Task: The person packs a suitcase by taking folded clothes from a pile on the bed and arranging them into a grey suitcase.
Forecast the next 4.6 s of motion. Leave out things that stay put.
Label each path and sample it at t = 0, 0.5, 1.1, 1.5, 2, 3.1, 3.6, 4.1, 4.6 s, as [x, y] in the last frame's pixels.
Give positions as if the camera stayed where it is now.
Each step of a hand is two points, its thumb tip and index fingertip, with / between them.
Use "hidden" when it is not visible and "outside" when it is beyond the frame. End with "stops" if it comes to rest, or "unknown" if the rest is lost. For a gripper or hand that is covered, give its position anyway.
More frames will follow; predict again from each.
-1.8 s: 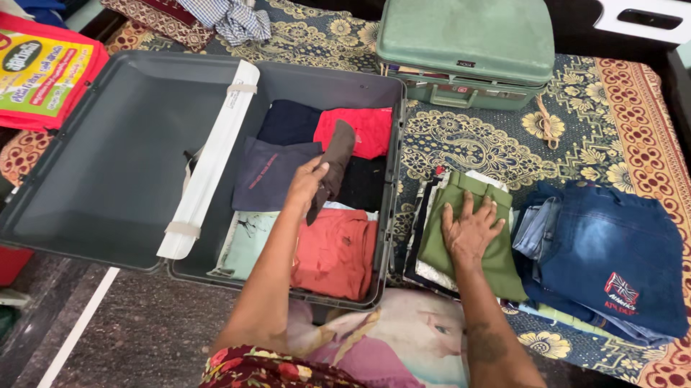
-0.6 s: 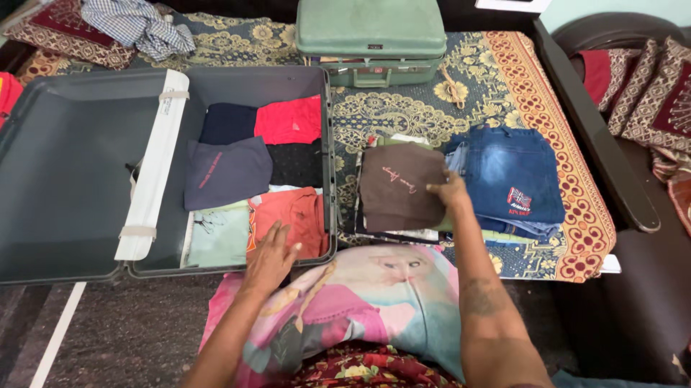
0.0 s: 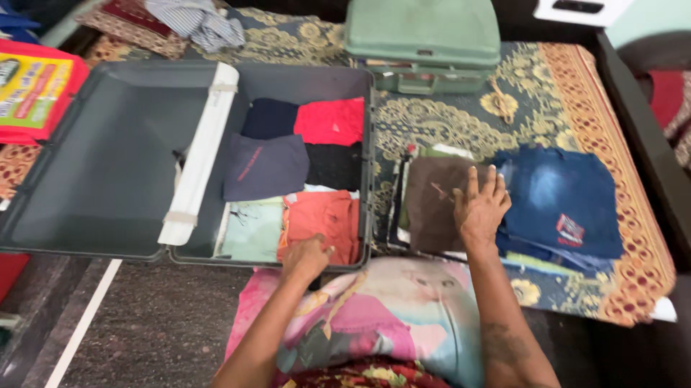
grey-purple folded T-shirt: [266, 167] [266, 167] [268, 163] [270, 158] [269, 161] [428, 240] [440, 191] [458, 192] [458, 192]
left hand: [332, 249]/[321, 240] [324, 246]/[316, 247] [243, 176]/[232, 185] [254, 178]/[234, 176] [265, 181]/[258, 180] [389, 211]/[394, 201] [399, 210]/[392, 186] [400, 225]/[402, 205] [292, 211]/[287, 208]
right hand: [460, 192]/[474, 168] [427, 180]/[441, 161] [425, 177]/[441, 159] [427, 178]/[442, 160] [428, 178]/[443, 160] [459, 239]/[470, 208] [467, 201]/[486, 180] [419, 185]/[435, 163] [421, 183]/[436, 162]

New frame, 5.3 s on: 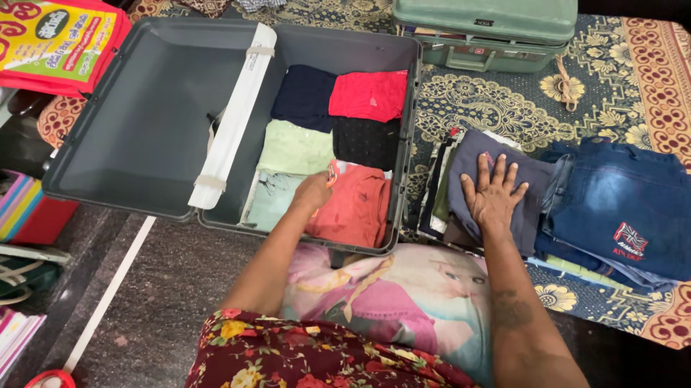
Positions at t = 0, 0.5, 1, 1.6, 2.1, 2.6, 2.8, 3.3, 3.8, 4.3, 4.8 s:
coral folded T-shirt: [351, 205] [353, 178] [475, 238] [499, 197] [496, 188] [485, 172] stops
white-blue patterned folded garment: hidden [357, 210] [357, 210] [357, 210] [357, 210] [357, 210] [346, 192] [349, 184] [357, 192] [374, 162] [472, 218]
left hand: [327, 188]/[328, 179] [347, 148]/[342, 139] [414, 176]/[405, 157] [449, 173]/[443, 131] [447, 202]/[453, 182] [323, 179]/[316, 173] [329, 188]/[320, 181] [345, 188]/[341, 168] [346, 198]/[372, 174] [352, 148]/[348, 121] [430, 192]/[422, 167]
right hand: [464, 178]/[484, 156] [466, 182]/[486, 160] [502, 205]/[463, 186] [527, 181]/[575, 165] [466, 168]/[488, 143] [470, 156]/[493, 155] [472, 157]/[494, 152] [472, 156]/[495, 150] [473, 157]/[496, 151] [474, 157]/[485, 147] [494, 206]/[495, 185]

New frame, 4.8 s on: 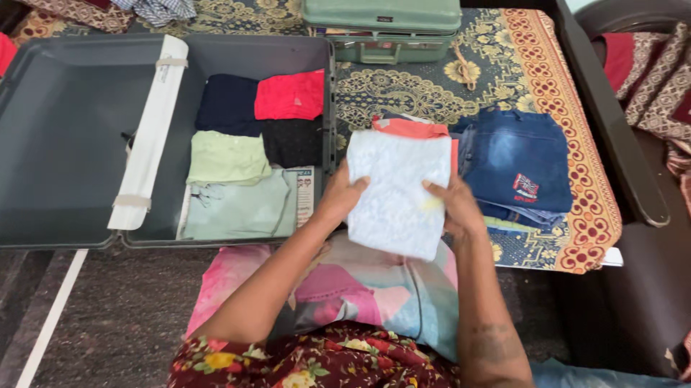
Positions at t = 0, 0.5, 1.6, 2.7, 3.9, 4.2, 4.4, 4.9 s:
white-blue patterned folded garment: [396, 192] [409, 163] [404, 150] stops
light yellow-green folded garment: [228, 157] [228, 157] [233, 153] [248, 143] [383, 208] [501, 142] [525, 156] [527, 161]
left hand: [367, 182]/[356, 160] [378, 163]/[360, 123] [214, 174]/[208, 169] [253, 168]/[249, 153] [330, 180]/[334, 156] [301, 211]/[299, 193] [290, 224]/[290, 209] [292, 226]/[293, 217]
right hand: [422, 184]/[421, 166] [439, 168]/[451, 141] [381, 147]/[398, 125] [382, 147]/[399, 125] [406, 199]/[403, 179] [527, 134]/[530, 118] [553, 138]/[575, 123] [490, 160]/[510, 141]

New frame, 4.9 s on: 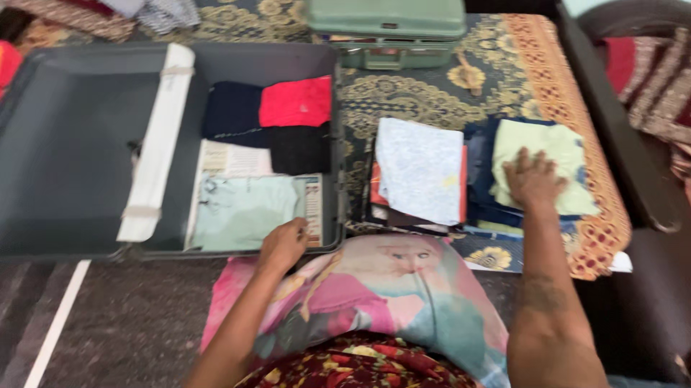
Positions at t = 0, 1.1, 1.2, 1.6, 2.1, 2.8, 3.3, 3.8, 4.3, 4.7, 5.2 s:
pale mint printed T-shirt: [246, 212] [265, 212] [267, 209] [267, 211] [294, 182] [376, 298] [393, 252] [438, 203] [440, 192] [416, 167] [421, 167]
left hand: [304, 233]/[304, 223] [220, 206]/[210, 202] [225, 209]/[211, 202] [229, 200]/[226, 181] [290, 161]/[309, 134] [278, 216]/[298, 215] [314, 252]/[356, 252] [394, 218]/[398, 204] [403, 193]/[404, 169] [384, 176]/[376, 166] [391, 185]/[380, 171]
right hand: [503, 164]/[523, 145] [406, 141]/[416, 129] [406, 141]/[416, 128] [406, 143]/[416, 129] [372, 172]/[392, 113] [381, 279]/[370, 259] [425, 231]/[410, 217] [482, 205]/[477, 171] [496, 179]/[505, 135] [454, 188]/[458, 166] [461, 196]/[461, 177]

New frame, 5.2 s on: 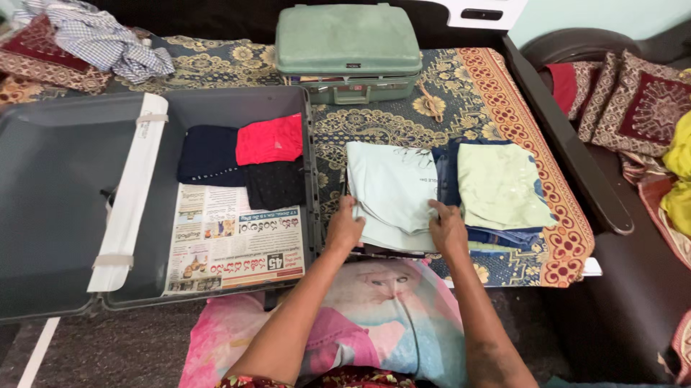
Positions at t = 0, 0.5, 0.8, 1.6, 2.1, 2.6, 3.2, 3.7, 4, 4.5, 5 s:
bright red folded garment: [270, 140] [270, 140] [270, 140] [279, 140] [276, 137] [274, 144] [285, 156] [347, 226] [409, 192] [498, 177] [509, 183]
left hand: [365, 214]/[354, 201] [370, 241]/[372, 215] [308, 234]/[314, 221] [251, 152]/[237, 159] [269, 134]/[266, 122] [273, 143]/[274, 130] [276, 151]/[262, 129] [329, 208]/[323, 191] [307, 226]/[306, 221] [304, 243]/[302, 236] [303, 243]/[301, 236]
right hand: [433, 219]/[432, 201] [379, 171]/[387, 150] [384, 181]/[390, 161] [381, 179]/[387, 159] [381, 183]/[388, 162] [383, 185]/[391, 164] [376, 179]/[386, 159] [362, 214]/[356, 209] [426, 192]/[430, 176] [508, 189]/[504, 179] [510, 164]/[551, 147]

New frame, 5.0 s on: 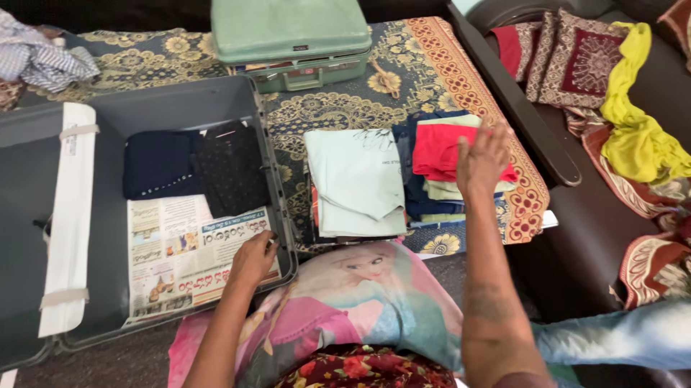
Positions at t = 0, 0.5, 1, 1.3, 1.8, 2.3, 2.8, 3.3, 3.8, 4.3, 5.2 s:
black dotted collared shirt: [232, 168] [232, 168] [241, 161] [239, 158] [254, 179] [315, 180] [367, 131] [361, 179] stops
left hand: [276, 244]/[273, 236] [285, 239]/[282, 234] [254, 204]/[253, 189] [252, 192]/[254, 189] [270, 196]/[268, 189] [249, 206]/[270, 188] [340, 161]/[306, 124] [336, 198]/[312, 160] [351, 174]/[344, 149] [352, 174]/[346, 150] [253, 158]/[246, 142]
right hand: [470, 137]/[506, 115] [357, 151]/[367, 126] [327, 162]/[331, 141] [329, 163]/[333, 143] [333, 162]/[281, 180] [349, 177]/[344, 147] [401, 151]/[411, 107] [394, 183]/[395, 153] [355, 165]/[360, 143] [355, 164]/[357, 144] [347, 156]/[355, 135]

